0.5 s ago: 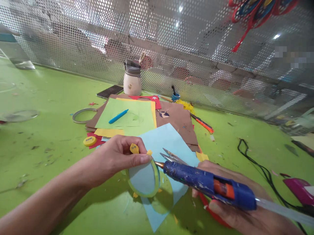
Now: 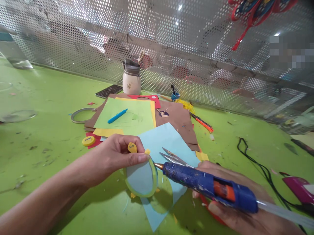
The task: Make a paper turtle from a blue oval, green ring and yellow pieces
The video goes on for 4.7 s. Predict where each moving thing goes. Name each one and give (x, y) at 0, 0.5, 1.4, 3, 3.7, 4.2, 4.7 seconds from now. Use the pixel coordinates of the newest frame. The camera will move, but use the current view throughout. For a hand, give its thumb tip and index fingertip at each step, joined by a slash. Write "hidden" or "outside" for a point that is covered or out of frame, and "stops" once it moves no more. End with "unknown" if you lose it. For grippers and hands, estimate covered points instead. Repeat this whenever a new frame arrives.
blue paper turtle with green rim: (141, 176) (140, 176) (139, 174) (138, 172) (138, 171) (139, 175) (141, 186)
blue hot glue gun: (207, 184) (208, 186) (209, 191) hidden (206, 197) (209, 192) (211, 191)
left hand: (150, 157)/(141, 162) (150, 157)/(141, 161) (149, 154)/(140, 160) (144, 151)/(137, 155) (145, 150)/(138, 154) (148, 153)/(140, 159) (150, 167)/(143, 169)

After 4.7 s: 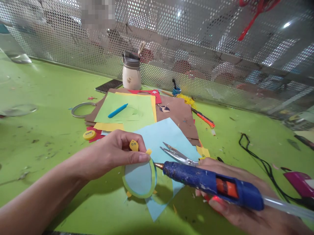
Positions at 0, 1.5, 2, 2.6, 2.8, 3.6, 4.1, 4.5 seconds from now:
blue paper turtle with green rim: (140, 178) (133, 166) (134, 164) (138, 169) (141, 169) (141, 175) stops
blue hot glue gun: (210, 182) hidden (187, 151) (193, 152) stops
left hand: (150, 160)/(142, 162) (145, 151)/(136, 151) (147, 150)/(136, 148) (153, 153)/(141, 153) (154, 153)/(142, 154) (155, 156)/(145, 158) (151, 153)/(149, 154) (157, 159)/(148, 157)

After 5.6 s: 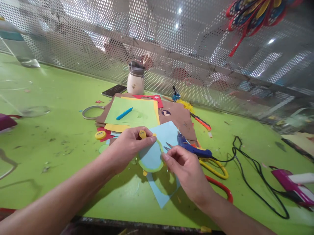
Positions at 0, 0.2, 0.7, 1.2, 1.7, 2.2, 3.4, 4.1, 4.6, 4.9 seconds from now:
blue paper turtle with green rim: (150, 156) (151, 156) (151, 158) (152, 157) (150, 155) (150, 156) (151, 163) stops
left hand: (160, 141)/(153, 141) (161, 141)/(154, 141) (162, 141)/(153, 143) (163, 139)/(153, 142) (160, 140)/(152, 140) (160, 140)/(152, 140) (164, 148)/(155, 146) (166, 150)/(157, 147) (166, 150)/(157, 148) (165, 147)/(156, 145)
right hand: (163, 154)/(168, 163) (165, 150)/(167, 160) (163, 153)/(164, 164) (163, 154)/(164, 164) (162, 156)/(165, 167) (169, 151)/(166, 166) (162, 154)/(167, 169) stops

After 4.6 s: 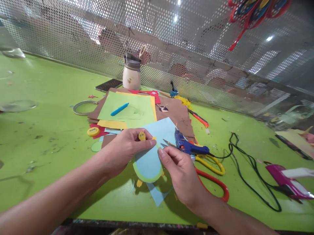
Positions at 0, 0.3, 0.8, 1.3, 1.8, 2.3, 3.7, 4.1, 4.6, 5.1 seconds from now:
blue paper turtle with green rim: (148, 163) (146, 162) (145, 160) (144, 158) (145, 158) (148, 181) (158, 160) (158, 159) (154, 147) (151, 139)
blue hot glue gun: (190, 148) (190, 148) (190, 148) (190, 148) (190, 148) (190, 148) (190, 148) (190, 148) (190, 148) (180, 144)
left hand: (162, 148)/(153, 145) (161, 144)/(151, 143) (158, 143)/(149, 141) (157, 142)/(148, 140) (151, 126)/(150, 135) (152, 166)/(164, 154) (161, 149)/(158, 145) (163, 150)/(155, 153) (160, 140)/(153, 142) (154, 128)/(149, 134)
right hand: (159, 150)/(163, 167) (158, 149)/(159, 164) (158, 153)/(158, 162) (161, 148)/(160, 163) (155, 153)/(160, 165) (155, 169)/(162, 176) (168, 156)/(168, 129) (176, 148)/(173, 130) (217, 131)/(218, 141) (201, 159)/(185, 147)

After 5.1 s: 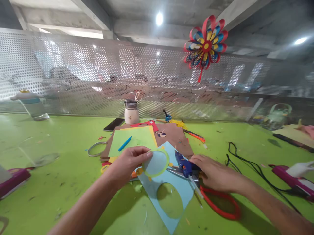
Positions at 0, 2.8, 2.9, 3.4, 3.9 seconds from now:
blue paper turtle with green rim: (156, 163) (162, 159) stops
blue hot glue gun: (187, 165) (212, 184) (211, 185) (207, 189) (204, 191)
left hand: (156, 154)/(154, 160) (154, 158)/(161, 161) (155, 159)/(161, 160) stops
right hand: (206, 175)/(188, 167) (203, 186)/(193, 164) (203, 188)/(192, 167) (202, 195)/(186, 175) (195, 189)/(184, 171)

